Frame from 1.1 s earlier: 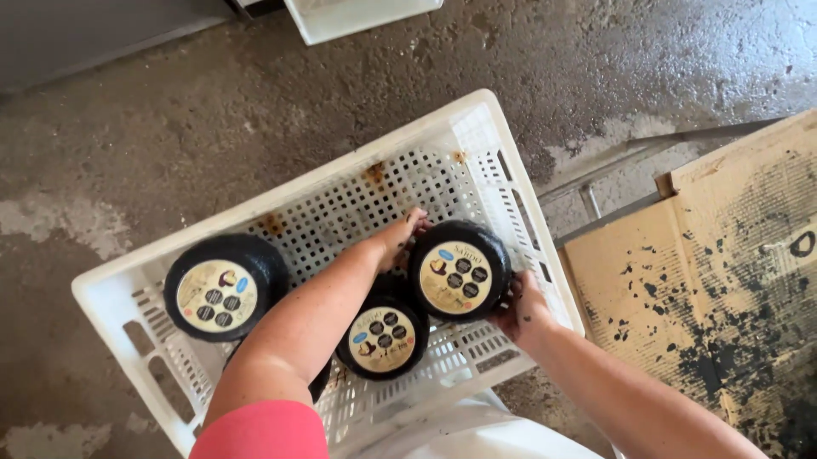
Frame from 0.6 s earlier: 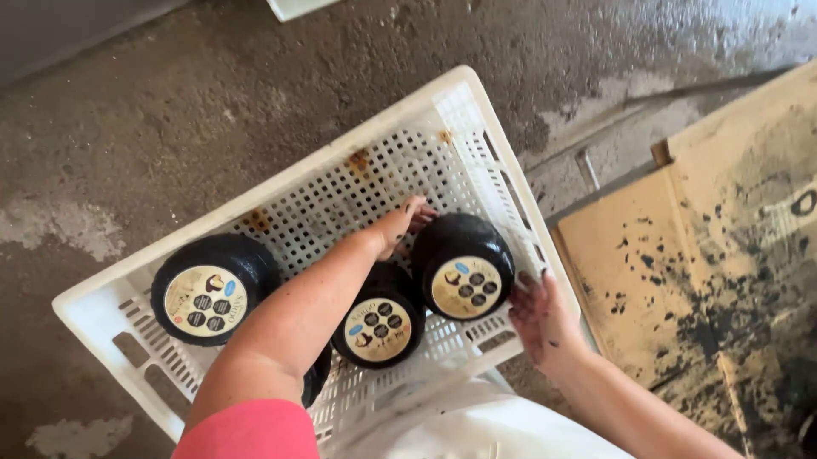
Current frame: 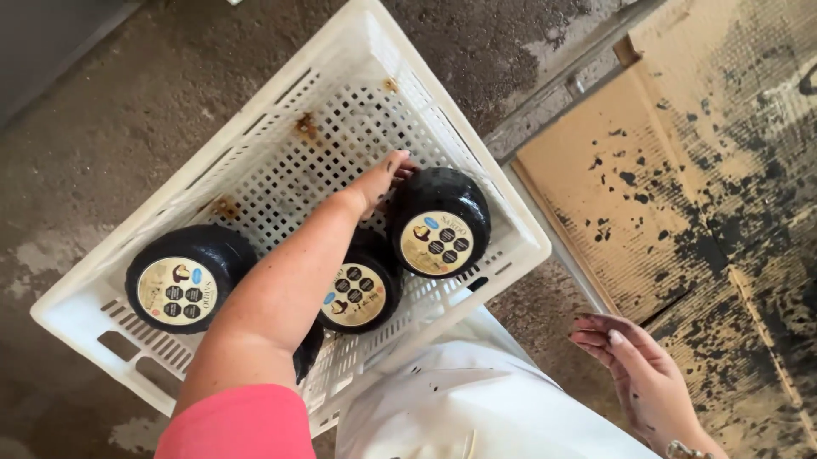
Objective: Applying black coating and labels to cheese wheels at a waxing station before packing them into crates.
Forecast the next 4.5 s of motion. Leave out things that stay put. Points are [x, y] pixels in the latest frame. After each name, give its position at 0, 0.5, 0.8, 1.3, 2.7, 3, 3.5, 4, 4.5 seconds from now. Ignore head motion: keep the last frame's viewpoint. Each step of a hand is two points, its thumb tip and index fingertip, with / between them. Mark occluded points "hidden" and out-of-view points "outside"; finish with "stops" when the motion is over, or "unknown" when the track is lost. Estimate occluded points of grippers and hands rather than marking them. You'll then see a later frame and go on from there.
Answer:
left hand: [406, 151]/[424, 177] [409, 177]/[397, 159] [670, 369]/[675, 338] outside outside outside outside outside outside
right hand: [617, 334]/[593, 317] [666, 409]/[652, 390] outside outside outside outside outside outside outside

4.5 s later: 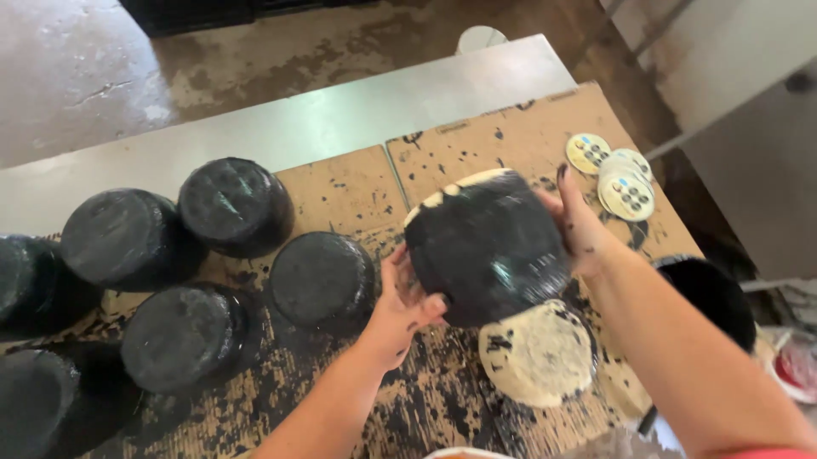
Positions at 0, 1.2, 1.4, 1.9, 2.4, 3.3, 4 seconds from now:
black-coated cheese wheel with one bare face: [488, 249] [567, 369] [561, 364] stops
small black-handled paint roller: [648, 418] [648, 418] [648, 418] [656, 391] [701, 386] [732, 334] [730, 320]
left hand: [446, 300]/[409, 249] [550, 437]/[515, 405] [545, 438]/[510, 403] [574, 440]/[533, 414] [561, 453]/[532, 423] outside outside
right hand: [563, 168]/[513, 189] [650, 267]/[554, 247] [686, 301]/[644, 286] [651, 425]/[660, 410] [727, 425]/[713, 422] [783, 368]/[760, 355] [767, 333]/[745, 335]

